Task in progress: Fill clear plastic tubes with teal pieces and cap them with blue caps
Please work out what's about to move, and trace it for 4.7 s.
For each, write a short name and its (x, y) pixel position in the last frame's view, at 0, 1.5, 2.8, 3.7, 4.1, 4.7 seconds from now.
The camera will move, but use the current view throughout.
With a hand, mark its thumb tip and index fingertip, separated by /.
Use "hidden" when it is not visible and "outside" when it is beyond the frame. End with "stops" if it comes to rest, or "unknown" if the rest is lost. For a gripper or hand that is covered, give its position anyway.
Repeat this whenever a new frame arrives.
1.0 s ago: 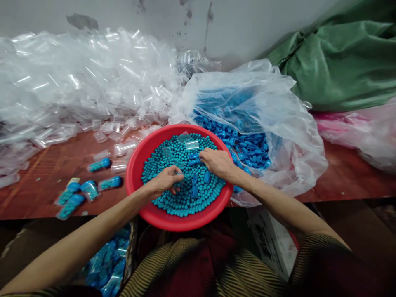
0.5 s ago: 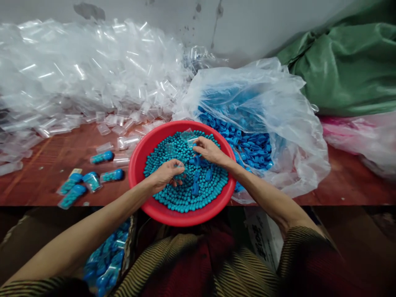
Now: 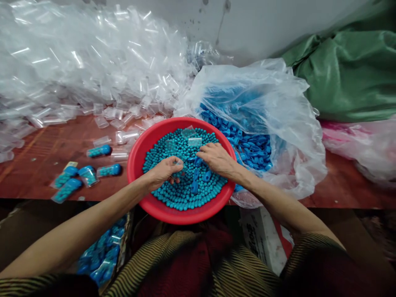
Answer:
clear plastic tube: (177, 167) (180, 167) (183, 173) (184, 174) (185, 175) (180, 179)
blue plastic cap: (199, 160) (184, 157) (188, 161) (186, 163) (191, 163) (188, 167)
left hand: (187, 167)/(182, 166) (187, 162)/(185, 156) (189, 162)/(187, 159) (189, 166)/(187, 169) stops
right hand: (203, 157)/(200, 159) (188, 166)/(181, 166) (176, 183)/(182, 156) (180, 184)/(182, 162) (181, 184)/(183, 159) (178, 191)/(177, 159)

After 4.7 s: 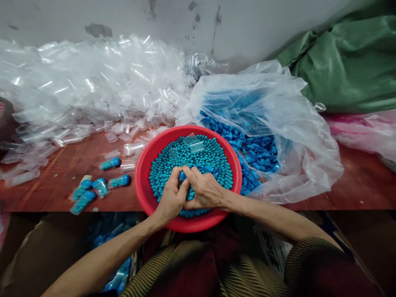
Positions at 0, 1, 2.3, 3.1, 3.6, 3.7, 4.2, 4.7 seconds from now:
clear plastic tube: (184, 185) (184, 178) hidden hidden hidden hidden (103, 205) (103, 205)
clear plastic tube: (197, 147) (197, 147) (197, 147) (197, 153) (189, 163) (187, 166) (184, 169) (184, 172)
blue plastic cap: (183, 175) (193, 173) hidden hidden hidden hidden (94, 213) (94, 213)
blue plastic cap: hidden hidden hidden (203, 172) (203, 172) (202, 170) (202, 160) (201, 152)
left hand: (190, 176)/(190, 174) (190, 181)/(190, 171) (188, 167)/(183, 164) (200, 163)/(194, 164) (192, 164)/(188, 166) (190, 165)/(186, 167) (193, 172)/(191, 167) (194, 171)/(190, 170)
right hand: (183, 197)/(180, 166) (195, 177)/(194, 172) (202, 165)/(200, 165) (210, 168)/(209, 163) (199, 176)/(199, 172) (198, 176)/(197, 174) (200, 169)/(193, 168) (202, 157)/(198, 151)

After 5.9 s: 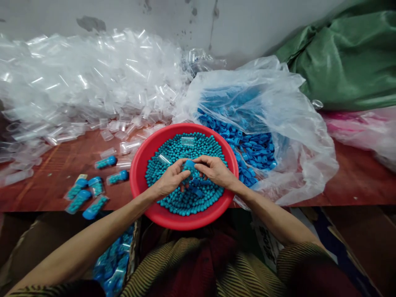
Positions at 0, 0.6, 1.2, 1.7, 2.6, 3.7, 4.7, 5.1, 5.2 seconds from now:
clear plastic tube: (187, 172) (186, 175) (183, 171) (185, 177) (102, 175) hidden (91, 198) stops
clear plastic tube: (187, 141) (187, 141) (187, 141) (187, 141) (187, 141) (187, 141) (185, 169) (177, 169) (176, 170)
blue plastic cap: (189, 165) (187, 168) (185, 163) (184, 168) (111, 170) hidden (84, 203) stops
left hand: (195, 171)/(192, 163) (193, 169)/(190, 163) (190, 169)/(188, 155) (194, 170)/(191, 165) (110, 166)/(112, 160) (185, 174)/(183, 171) (194, 167)/(192, 167) (185, 164)/(179, 166) (184, 165)/(179, 167)
right hand: (194, 166)/(189, 165) (194, 171)/(189, 172) (185, 175)/(182, 157) (181, 189)/(182, 161) (202, 168)/(198, 161) (202, 169)/(197, 165) (194, 170)/(194, 166) (196, 178)/(196, 172) (193, 184)/(193, 178)

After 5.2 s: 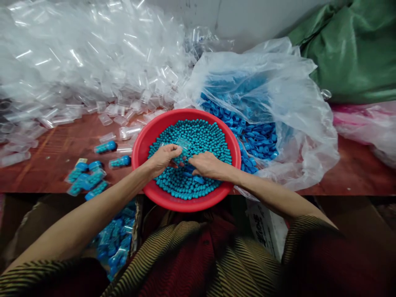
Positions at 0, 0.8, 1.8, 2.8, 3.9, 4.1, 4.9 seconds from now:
clear plastic tube: (181, 152) (184, 152) (187, 157) (191, 156) (139, 150) (98, 154) (91, 164)
clear plastic tube: (185, 141) (185, 141) (185, 141) (185, 141) (185, 141) (185, 141) (188, 150)
blue plastic cap: (197, 167) (189, 146) (191, 153) (193, 152) (148, 149) (107, 152) (79, 167)
left hand: (187, 150)/(181, 152) (192, 159)/(191, 147) (194, 160)/(194, 146) (197, 159)/(193, 142) (151, 154)/(149, 144) (110, 154)/(108, 144) (183, 159)/(183, 154)
right hand: (194, 170)/(194, 164) (195, 147)/(190, 149) (197, 158)/(191, 163) (188, 162)/(189, 141) (191, 166)/(190, 141) (198, 163)/(194, 152) (199, 162)/(196, 157)

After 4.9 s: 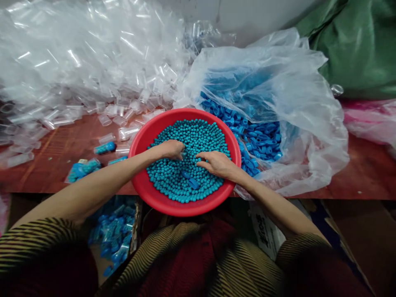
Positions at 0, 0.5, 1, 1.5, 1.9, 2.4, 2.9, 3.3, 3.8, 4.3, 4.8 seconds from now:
clear plastic tube: (185, 153) (188, 153) (181, 152) (186, 157) (187, 158) (187, 161) (187, 161) (187, 162) (187, 165) (186, 162) (187, 166)
blue plastic cap: (194, 183) (194, 183) (193, 172) (194, 154) (194, 154) (194, 155) (191, 155) (190, 155) (191, 161) (188, 155) (189, 157)
left hand: (181, 161)/(181, 156) (204, 153)/(199, 148) (191, 149)/(185, 150) (194, 159)/(189, 155) (196, 161)/(192, 156) (192, 163)/(188, 159) (193, 161)/(191, 153) (195, 159)/(193, 149) (194, 167)/(194, 157) (192, 161)/(191, 145) (194, 159)/(193, 154)
right hand: (197, 164)/(195, 158) (205, 171)/(194, 172) (193, 177)/(196, 179) (194, 151)/(190, 153) (196, 150)/(191, 150) (200, 156)/(194, 154) (196, 155)/(196, 158) (197, 157)/(196, 163) (199, 163)/(194, 153) (181, 182)/(187, 145) (180, 179)/(185, 152)

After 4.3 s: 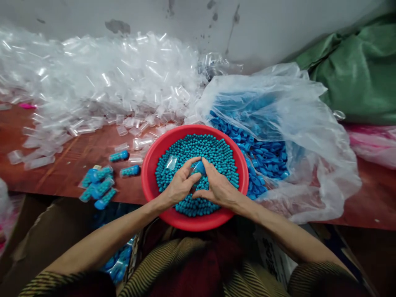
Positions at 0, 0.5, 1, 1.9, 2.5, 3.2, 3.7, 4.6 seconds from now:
clear plastic tube: (197, 174) (198, 178) (175, 170) (174, 186) (146, 176) (122, 167) stops
clear plastic tube: (171, 163) (171, 163) (171, 163) (171, 163) (171, 163) (175, 162) (201, 166) (199, 170)
blue plastic cap: (199, 167) (200, 170) (179, 165) (173, 175) (147, 168) (126, 163) stops
left hand: (203, 174)/(202, 159) (206, 172)/(204, 167) (184, 165)/(182, 159) (181, 176)/(180, 169) unknown
right hand: (191, 194)/(198, 158) (190, 190)/(197, 165) (198, 180)/(203, 151) (174, 199)/(170, 167) (204, 181)/(197, 168) (245, 164)/(238, 157) (256, 159)/(253, 152) (242, 163)/(241, 163)

